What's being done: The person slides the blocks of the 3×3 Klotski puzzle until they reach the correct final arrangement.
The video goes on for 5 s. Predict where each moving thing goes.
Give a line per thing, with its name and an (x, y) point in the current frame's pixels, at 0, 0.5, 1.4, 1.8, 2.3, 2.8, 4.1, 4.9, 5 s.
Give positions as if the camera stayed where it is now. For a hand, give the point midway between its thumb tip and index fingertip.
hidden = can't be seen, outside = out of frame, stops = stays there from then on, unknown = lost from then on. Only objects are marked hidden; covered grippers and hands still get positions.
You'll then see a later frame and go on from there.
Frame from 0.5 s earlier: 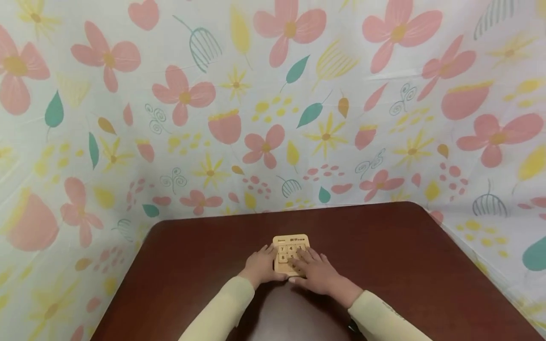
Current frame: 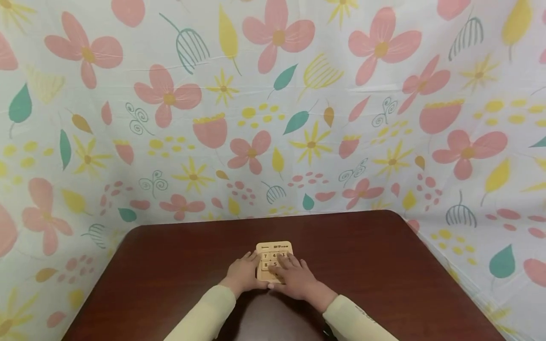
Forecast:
right hand: (277, 277) (278, 273) (279, 277) (278, 278) (277, 279) (278, 280) (276, 258) stops

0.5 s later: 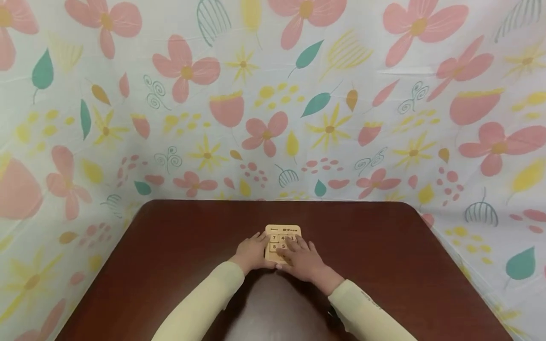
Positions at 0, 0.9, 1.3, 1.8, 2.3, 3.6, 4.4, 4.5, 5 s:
right hand: (287, 259) (287, 262) (286, 263) (285, 264) (287, 265) (286, 243) (285, 244) (285, 245) (287, 249)

